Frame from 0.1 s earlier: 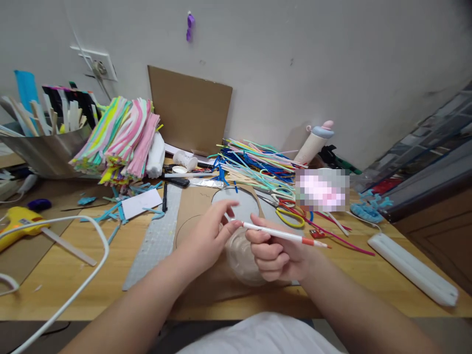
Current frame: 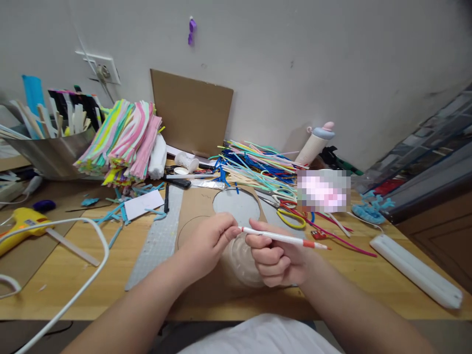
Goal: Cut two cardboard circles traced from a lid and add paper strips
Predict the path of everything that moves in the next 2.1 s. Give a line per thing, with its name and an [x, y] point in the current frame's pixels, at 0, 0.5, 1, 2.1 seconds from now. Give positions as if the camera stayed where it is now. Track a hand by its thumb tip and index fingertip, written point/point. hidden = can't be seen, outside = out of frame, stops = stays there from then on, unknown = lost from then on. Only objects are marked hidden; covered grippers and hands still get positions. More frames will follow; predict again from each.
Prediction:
white pen with orange band: [284, 238] [262, 229] [261, 229] [209, 178]
left hand: [235, 223]/[231, 235] [236, 239]/[233, 253] [232, 239]/[226, 254] [44, 87]/[28, 70]
right hand: [253, 221]/[270, 245] [290, 208]/[280, 214] [289, 216]/[277, 219] [225, 169]/[218, 171]

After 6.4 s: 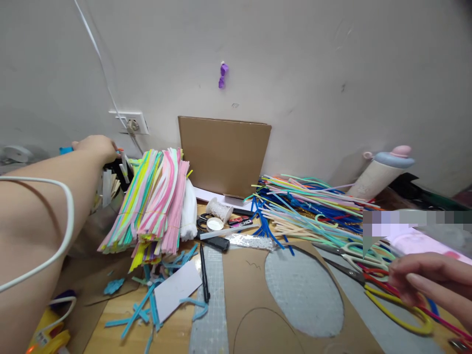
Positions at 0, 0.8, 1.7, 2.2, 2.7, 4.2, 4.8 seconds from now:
black marker with teal ends: hidden [93, 98] outside outside outside [287, 293] [305, 325]
left hand: [122, 154]/[118, 149] [74, 73]/[74, 70] [314, 315]/[306, 315] outside outside outside outside

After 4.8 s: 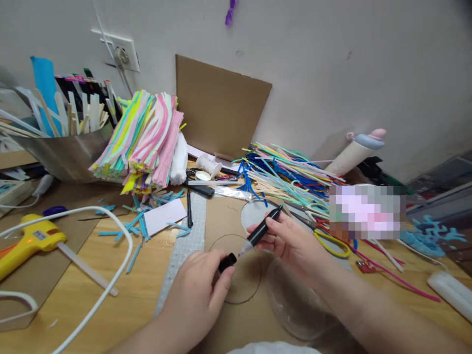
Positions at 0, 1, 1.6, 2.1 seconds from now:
black marker with teal ends: [262, 229] [274, 236] [260, 266] [261, 239]
left hand: [229, 269]/[231, 266] [229, 269]/[229, 267] [230, 283]/[238, 277] [227, 236]/[224, 231]
right hand: [265, 217]/[264, 219] [274, 229]/[281, 225] [270, 264]/[276, 256] [283, 259]/[275, 241]

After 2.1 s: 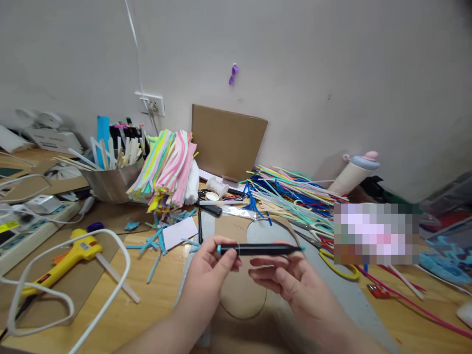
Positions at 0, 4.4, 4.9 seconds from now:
black marker with teal ends: [260, 250] hidden [225, 210]

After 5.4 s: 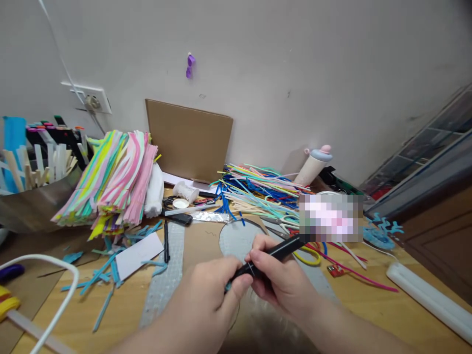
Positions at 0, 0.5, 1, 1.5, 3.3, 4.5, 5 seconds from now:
black marker with teal ends: [229, 286] [175, 276] [153, 327] [152, 329] [176, 303] [154, 317] [165, 336]
black marker with purple ends: [273, 256] [297, 226] [224, 231] [229, 246] hidden [302, 276] [268, 300]
left hand: [245, 275]/[244, 291] [208, 260]/[206, 277] [212, 298]/[210, 301] [209, 303]/[210, 308] [210, 289]/[220, 277] [226, 320]/[226, 279] [232, 333]/[223, 339]
right hand: [251, 248]/[257, 262] [278, 214]/[277, 226] [210, 238]/[209, 238] [216, 253]/[215, 256] unknown

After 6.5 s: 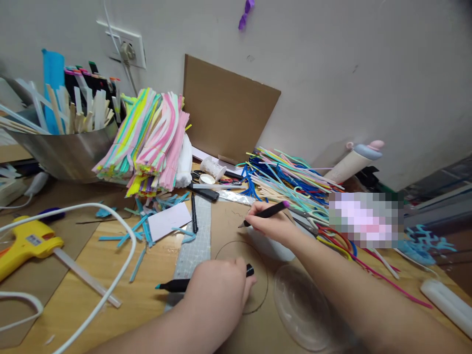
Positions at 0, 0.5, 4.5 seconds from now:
black marker with purple ends: [264, 214] [300, 239] hidden
left hand: [247, 276]/[239, 280] [252, 266]/[246, 275] [223, 102]/[215, 84]
right hand: [247, 217]/[254, 220] [277, 230]/[291, 244] [325, 332]/[307, 266]

